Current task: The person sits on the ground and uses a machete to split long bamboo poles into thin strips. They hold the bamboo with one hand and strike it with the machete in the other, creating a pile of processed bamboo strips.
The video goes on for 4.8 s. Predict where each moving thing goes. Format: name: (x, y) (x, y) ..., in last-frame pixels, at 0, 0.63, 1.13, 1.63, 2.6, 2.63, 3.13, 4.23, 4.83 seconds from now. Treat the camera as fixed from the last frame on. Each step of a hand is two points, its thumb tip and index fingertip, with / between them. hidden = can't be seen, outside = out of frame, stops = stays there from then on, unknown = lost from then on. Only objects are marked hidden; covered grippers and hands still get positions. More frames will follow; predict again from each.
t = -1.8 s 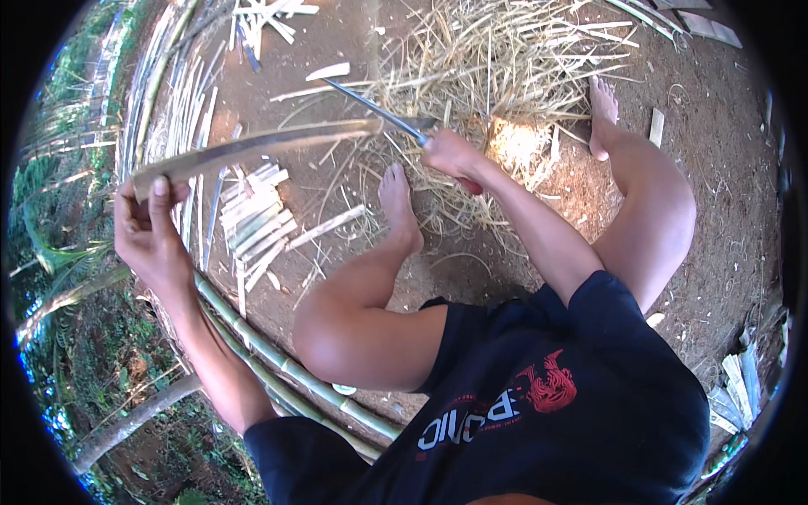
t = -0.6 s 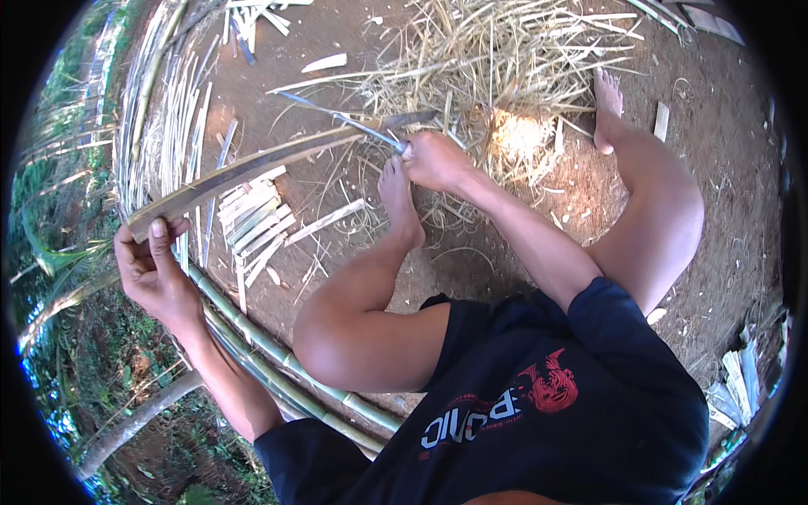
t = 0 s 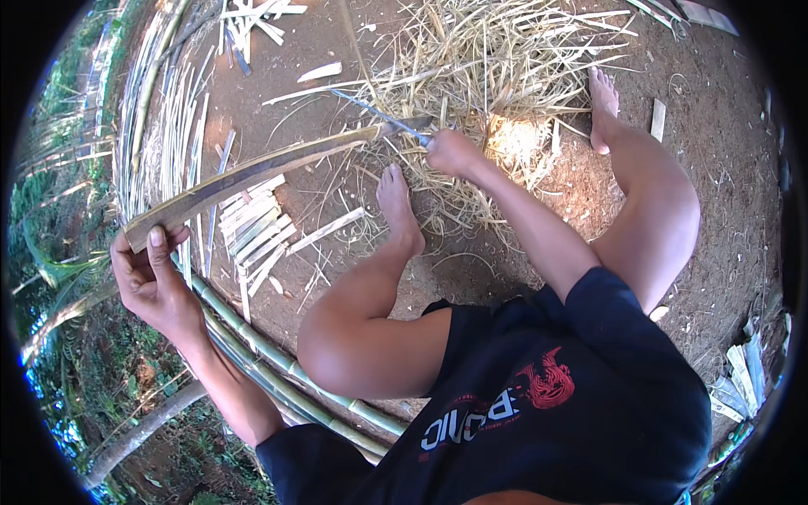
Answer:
machete with red-tipped handle: (404, 128) (370, 138) (438, 137) (399, 135) (477, 161) (479, 161) (478, 167) (476, 165) (384, 172)
long flat bamboo slat: (268, 164) (265, 160) (268, 150) (287, 127) (287, 155) (286, 156) (300, 170) (317, 178) (315, 203)
left hand: (148, 225)/(143, 214) (141, 219)/(138, 208) (138, 210)/(141, 202) (148, 166)/(151, 161) (143, 181)/(132, 166) (136, 180)/(125, 163) (143, 151)/(128, 143) (161, 162)/(141, 139) (196, 181)/(176, 158)
right hand: (429, 154)/(431, 159) (421, 163)/(422, 159) (445, 162)/(449, 161) (437, 163)/(439, 161) (481, 181)/(494, 187) (483, 181)/(495, 187) (482, 179)/(490, 188) (477, 205)/(482, 200) (431, 266)/(437, 239)

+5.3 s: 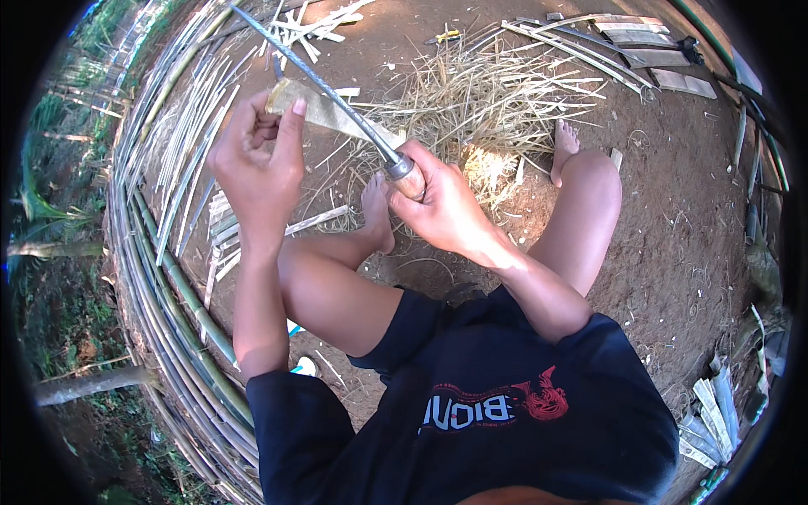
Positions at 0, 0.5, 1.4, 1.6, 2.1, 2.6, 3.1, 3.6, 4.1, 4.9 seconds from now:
machete with red-tipped handle: (366, 128) (398, 142) (370, 163) (400, 160) (390, 160) (369, 170) (448, 180) stops
long flat bamboo slat: (342, 120) (359, 126) (327, 141) (324, 139) (318, 143) (321, 142) (311, 145) (299, 156) (294, 145) (253, 129)
left hand: (296, 104)/(282, 98) (292, 121)/(276, 119) (243, 149)/(233, 153) (235, 147)/(226, 148) (227, 153)/(220, 155) (220, 150)/(216, 152) (203, 157)/(200, 156) (186, 174)/(186, 181) (163, 163)/(160, 158) (80, 174)/(80, 157)
right hand: (394, 193)/(396, 170) (418, 192)/(412, 178) (406, 205)/(404, 194) (417, 192)/(416, 185) (415, 196)/(412, 188) (409, 197)/(407, 191) (450, 204)/(452, 201) (450, 209)/(452, 207) (455, 206)/(459, 207) (448, 200)/(451, 204)

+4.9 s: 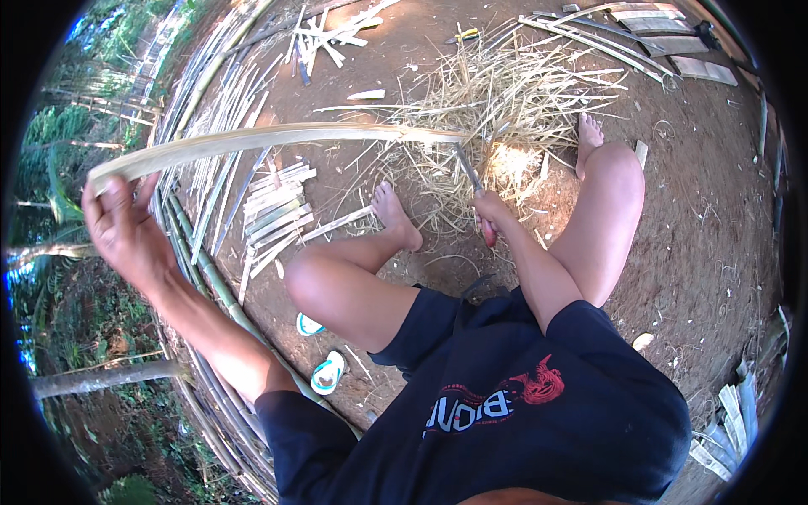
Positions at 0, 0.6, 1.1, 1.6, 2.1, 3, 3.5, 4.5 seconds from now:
machete with red-tipped handle: (473, 181) (415, 149) (399, 196) (413, 195) (401, 214) (444, 190) (421, 202) (438, 195)
long flat bamboo slat: (278, 134) (332, 175) (347, 200) (341, 203) (338, 201) (346, 197) (344, 200) (352, 185)
left hand: (122, 174)/(120, 160) (263, 201)/(257, 193) (272, 247)/(261, 242) (255, 253)/(249, 251) (250, 252)/(244, 254) (247, 253)/(246, 258) (240, 251)/(239, 251) (243, 220)/(239, 236)
right hand: (475, 198)/(478, 201) (422, 197)/(431, 196) (418, 223)/(424, 223) (435, 219)/(438, 218) (435, 225)/(437, 221) (464, 214)/(464, 213) (455, 216)/(457, 216) (464, 211)/(461, 212)

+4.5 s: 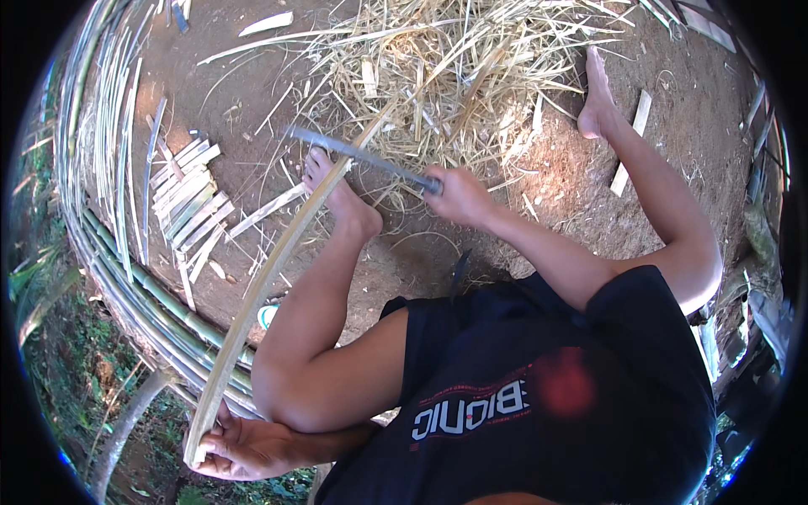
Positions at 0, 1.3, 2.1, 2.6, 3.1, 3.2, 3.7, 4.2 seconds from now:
machete with red-tipped handle: (394, 168) (443, 125) (380, 178) (360, 196) (394, 167) (405, 124) (436, 117) (412, 158)
long flat bamboo slat: (280, 252) (273, 255) (268, 301) (271, 290) (273, 271) (269, 273) (270, 275) (264, 324)
left hand: (195, 443)/(203, 448) (199, 433)/(193, 428) (209, 421)/(192, 400) (214, 427)/(200, 401) (209, 434)/(194, 409) (207, 435)/(191, 410) (212, 431)/(193, 408) (227, 434)/(196, 410)
right hand: (436, 190)/(430, 187) (459, 153)/(461, 148) (421, 214)/(414, 207) (416, 222)/(410, 215) (438, 180)/(435, 175) (433, 152)/(433, 149) (461, 140)/(464, 140) (430, 199)/(445, 199)

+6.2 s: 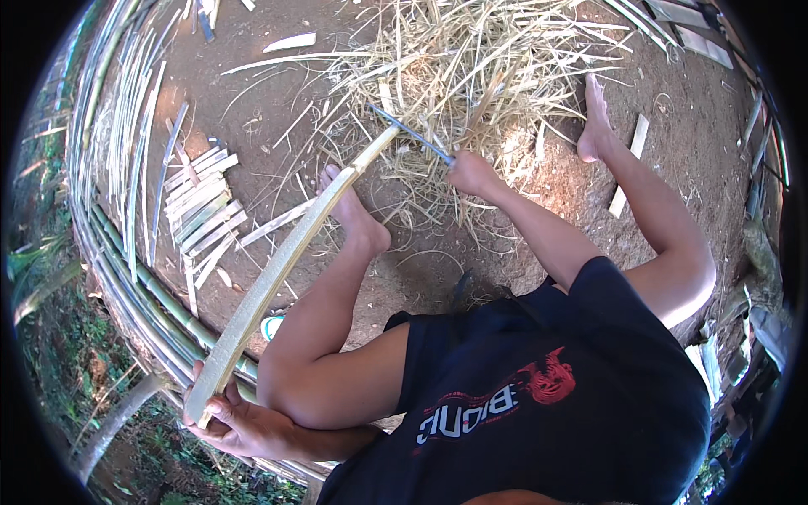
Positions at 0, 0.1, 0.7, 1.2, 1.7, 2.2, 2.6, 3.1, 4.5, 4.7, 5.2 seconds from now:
machete with red-tipped handle: (431, 145) (417, 163) (420, 173) (378, 227) (397, 202) (390, 211) (398, 226) (418, 169) (401, 187) (408, 176) (430, 152)
long flat bamboo slat: (285, 256) (290, 252) (283, 269) (281, 286) (285, 276) (282, 272) (286, 265) (284, 264) (286, 265) (285, 263) (285, 255)
left hand: (202, 411)/(195, 390) (204, 396)/(195, 384) (209, 410)/(186, 387) (223, 410)/(200, 385) (215, 408)/(194, 385) (217, 403)/(198, 383) (212, 404)/(191, 384) (207, 406)/(190, 387) (210, 416)/(194, 398) (207, 411)/(192, 391) (204, 408)/(189, 392)
right hand: (454, 175)/(454, 173) (456, 180)/(456, 176) (443, 206)/(450, 202) (429, 243)/(425, 237) (441, 223)/(438, 215) (441, 233)/(436, 228) (447, 220)/(446, 212) (455, 202)/(448, 194) (432, 214)/(438, 212) (439, 201)/(437, 200) (458, 175)/(454, 171)

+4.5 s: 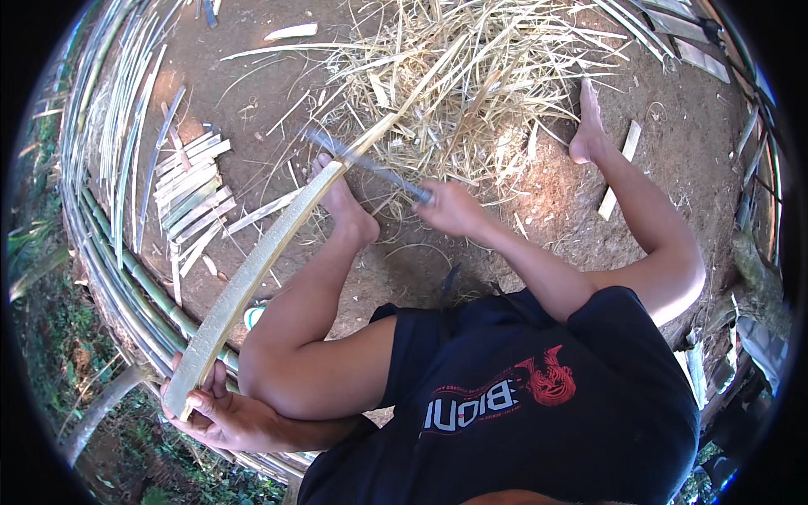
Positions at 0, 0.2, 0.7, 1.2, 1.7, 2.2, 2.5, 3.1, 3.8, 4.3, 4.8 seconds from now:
machete with red-tipped handle: (391, 177) (399, 167) (421, 145) (420, 161) (462, 165) (474, 181) (483, 193) stops
long flat bamboo slat: (273, 245) (272, 243) (272, 236) (276, 228) (273, 251) outside (416, 12) (514, 43) (545, 44) (547, 27) (563, 26)
right hand: (422, 205)/(427, 204) (429, 193)/(427, 192) (449, 169)/(445, 165) (445, 188)/(448, 188) (479, 197)/(490, 186) (390, 246)/(383, 172) (429, 192)/(439, 166) outside outside outside/(581, 5) (623, 7)/(613, 9)

